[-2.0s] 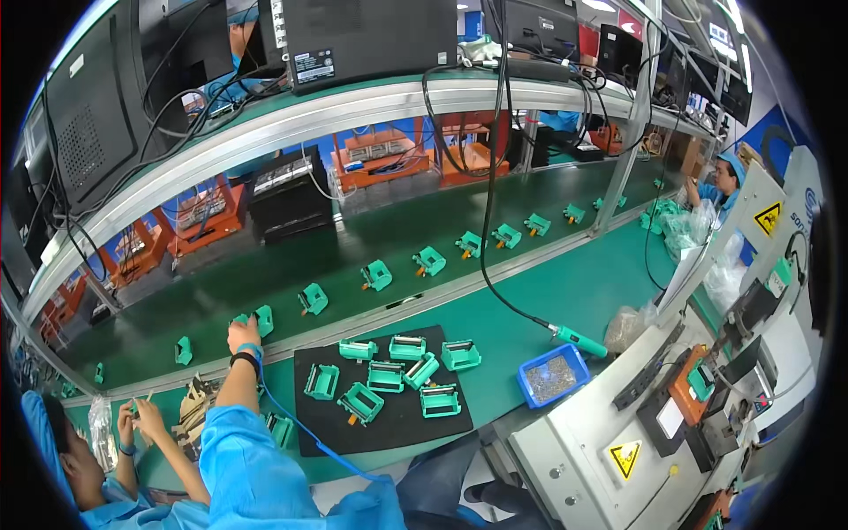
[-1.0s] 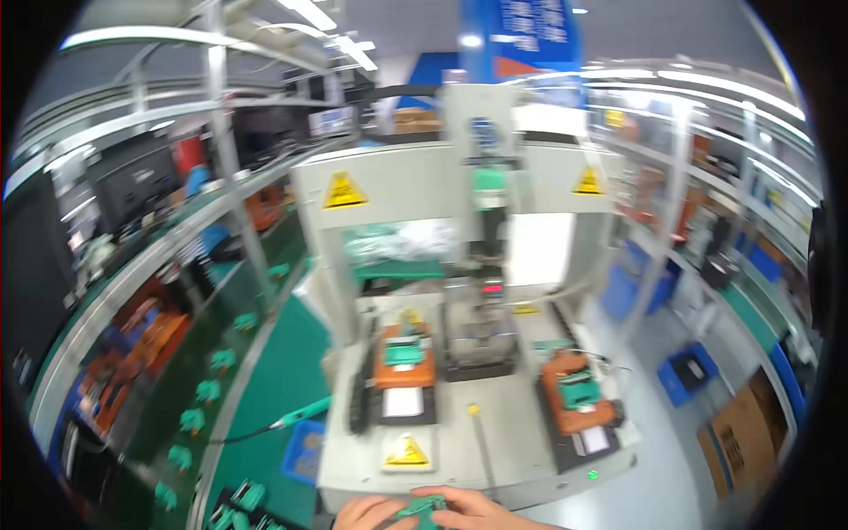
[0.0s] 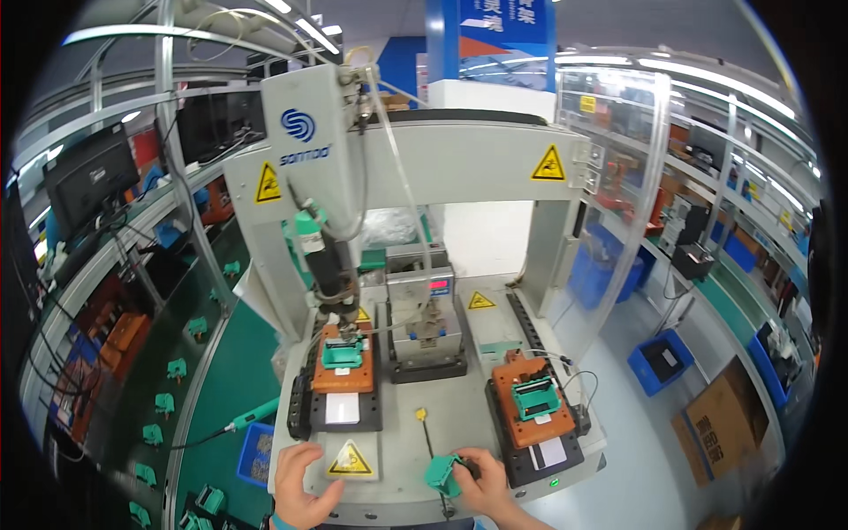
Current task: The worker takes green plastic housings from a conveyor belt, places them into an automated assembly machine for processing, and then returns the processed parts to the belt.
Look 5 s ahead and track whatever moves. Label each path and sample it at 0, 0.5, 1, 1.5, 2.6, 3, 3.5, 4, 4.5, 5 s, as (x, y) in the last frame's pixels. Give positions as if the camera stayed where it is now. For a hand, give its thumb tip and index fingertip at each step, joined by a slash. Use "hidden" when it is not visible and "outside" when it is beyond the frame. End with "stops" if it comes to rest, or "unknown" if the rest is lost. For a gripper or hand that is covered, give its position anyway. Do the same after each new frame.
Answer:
green plastic housing: (445, 474) (458, 473) (449, 482) (351, 412) (345, 352) stops
green plastic housing: (343, 352) (343, 352) (339, 423) (226, 459) hidden hidden hidden hidden hidden hidden
green plastic housing: outside outside outside outside hidden outside (162, 495) (185, 472) outside (533, 493)
green plastic housing: (132, 496) (132, 496) (132, 496) (132, 496) (132, 496) (126, 523) (188, 522) (233, 506) stops
left hand: (340, 484)/(322, 457) (334, 473)/(311, 440) (330, 439)/(322, 436) (234, 460)/(237, 469) unknown
right hand: (452, 466)/(458, 454) (466, 463)/(470, 453) (459, 476)/(458, 466) (342, 398)/(341, 387) (396, 439)/(394, 400) (393, 452)/(386, 417) (399, 462)/(389, 426) (421, 470)/(418, 432) outside/(332, 505) (545, 486)/(560, 465)

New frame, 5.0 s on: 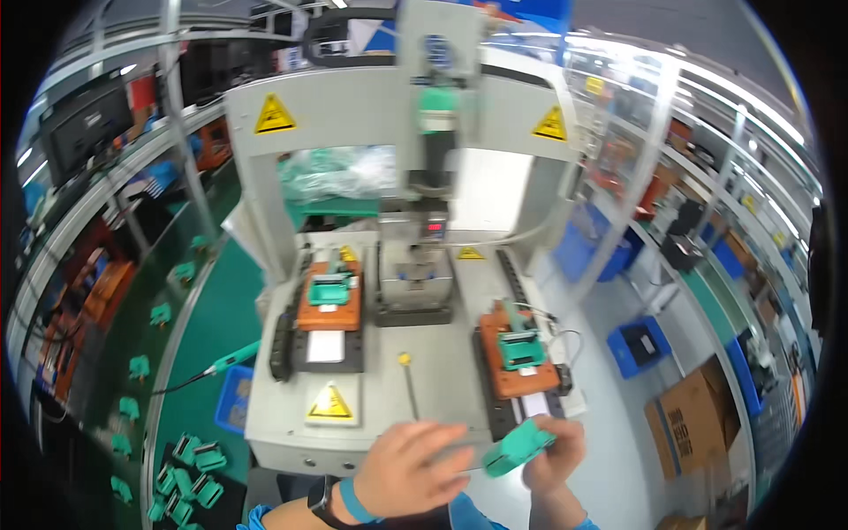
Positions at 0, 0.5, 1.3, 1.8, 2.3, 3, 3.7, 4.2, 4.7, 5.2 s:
green plastic housing: (521, 348) (525, 348) (95, 449) outside hidden hidden hidden hidden hidden hidden
green plastic housing: (517, 448) (604, 405) (522, 350) (510, 316) (499, 284) stops
green plastic housing: (106, 475) (106, 475) (106, 475) (106, 475) (92, 475) (201, 458) (371, 470) (365, 479) (363, 504) (426, 458)
green plastic housing: outside outside outside outside outside outside outside outside outside (173, 529)
green plastic housing: outside outside outside outside outside outside outside (165, 529) outside outside
left hand: (462, 474)/(466, 453) (507, 356)/(494, 362) (99, 467)/(108, 475) (129, 527)/outside (91, 480)/(105, 477) (214, 484)/(193, 465) outside outside outside (305, 394)/(291, 381)
right hand: (528, 441)/(544, 420) (618, 396)/(625, 375) (524, 349)/(524, 322) unknown

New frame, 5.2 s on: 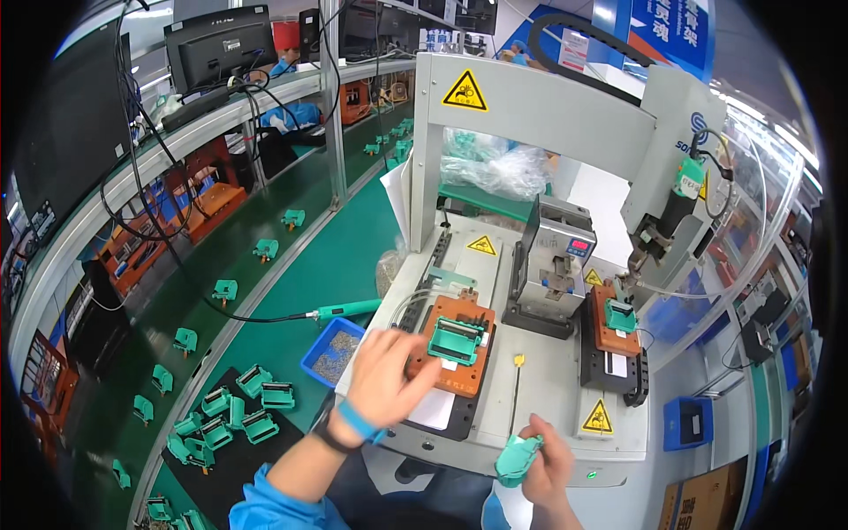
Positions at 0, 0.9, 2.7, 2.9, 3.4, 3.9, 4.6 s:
green plastic housing: (454, 341) (124, 400) hidden hidden hidden hidden hidden
green plastic housing: (620, 315) (620, 315) (620, 315) (620, 315) (620, 315) (623, 405) (139, 379)
green plastic housing: (518, 458) (469, 338) (475, 274) stops
green plastic housing: (143, 409) hidden (538, 466) (594, 461) (651, 466) (687, 414) (620, 388)
left hand: (429, 368)/(418, 352) (130, 415)/(136, 424) (511, 501)/(534, 475) (540, 493)/(558, 461) (602, 418)/(598, 396) (609, 403)/(590, 408) (140, 398)/(147, 412)
right hand: (524, 452)/(528, 422) (460, 338)/(455, 311) (535, 466)/(542, 445) (590, 460)/(600, 446) (652, 463)/(655, 453) (679, 406)/(685, 390) (630, 377)/(627, 360)

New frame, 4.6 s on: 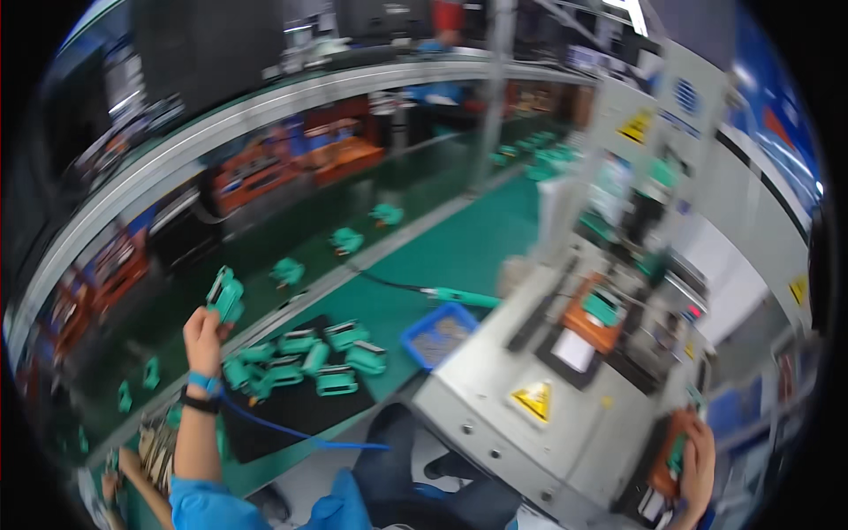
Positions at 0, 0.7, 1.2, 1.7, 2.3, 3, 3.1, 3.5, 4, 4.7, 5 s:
green plastic housing: (225, 294) (153, 360) (153, 360) hidden hidden hidden hidden hidden hidden hidden hidden
green plastic housing: (603, 307) (603, 307) (603, 307) (603, 307) (603, 307) (603, 307) (603, 307) (565, 358) (369, 313) (165, 360) (158, 368)
green plastic housing: (677, 454) (690, 419) (698, 392) stops
green plastic housing: hidden (187, 343) (223, 316) (503, 471) (579, 456) (580, 462) (581, 462) (586, 440) (563, 359) (572, 362) (570, 361)
green plastic housing: (201, 330) (201, 330) (201, 330) (201, 330) (201, 330) (201, 330) (201, 330) (201, 330) (201, 330) (201, 330) (167, 319)
left hand: (214, 311)/(217, 327) (192, 348)/(182, 347) (229, 322)/(232, 312) (475, 495)/(498, 468) (516, 472)/(533, 445) (520, 418)/(528, 374) (528, 406)/(534, 360) (545, 362)/(533, 357) (343, 313)/(340, 328) (179, 358)/(180, 366) (192, 332)/(191, 339)

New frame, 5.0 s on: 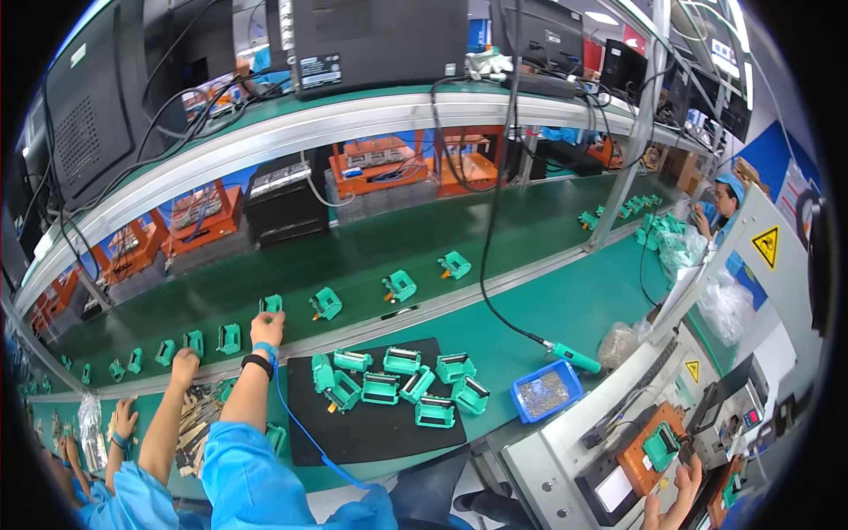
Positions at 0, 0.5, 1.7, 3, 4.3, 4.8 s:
green plastic housing: (731, 489) (731, 489) (731, 489) outside (236, 341) (236, 341)
green plastic housing: (272, 306) (509, 464) outside outside hidden outside
green plastic housing: (326, 303) (326, 303) hidden hidden (268, 315) (356, 311)
left hand: (278, 310)/(273, 316) (484, 493)/(507, 452) outside (642, 529)/(632, 529) (280, 322)/(263, 315) (345, 296)/(360, 292)
right hand: (655, 490)/(683, 463) outside/(613, 505) unknown

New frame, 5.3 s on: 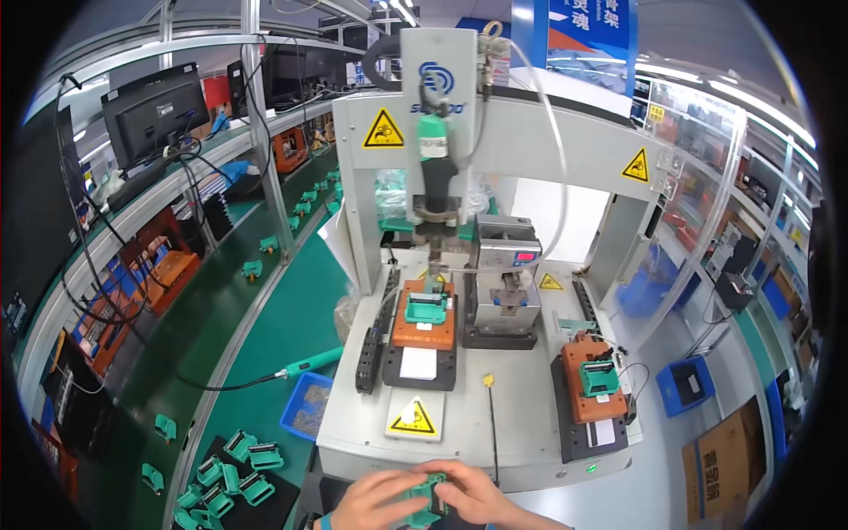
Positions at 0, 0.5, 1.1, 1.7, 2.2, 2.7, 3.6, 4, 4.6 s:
green plastic housing: (425, 309) (425, 309) (425, 309) (418, 376) (298, 394) (113, 484) outside outside hidden
green plastic housing: (424, 501) (477, 458) (504, 437) (504, 432) (423, 376) stops
green plastic housing: (152, 477) (152, 477) (152, 477) (152, 477) (152, 477) (152, 477) (120, 462) (328, 515) (488, 496)
left hand: (422, 528)/(424, 503) (466, 496)/(460, 474) (418, 463)/(403, 434) (402, 389)/(387, 391) (278, 400)/(279, 411) (122, 497)/(128, 499) (124, 471)/(138, 478) outside/(309, 514) (475, 526)/(492, 503)
right hand: (436, 491)/(423, 465) (489, 452)/(491, 437) (515, 426)/(515, 415) (515, 420)/(517, 411) (428, 357)/(424, 345) (440, 379)/(435, 343) (482, 418)/(482, 398) (387, 521)/(366, 475) (493, 495)/(493, 466)

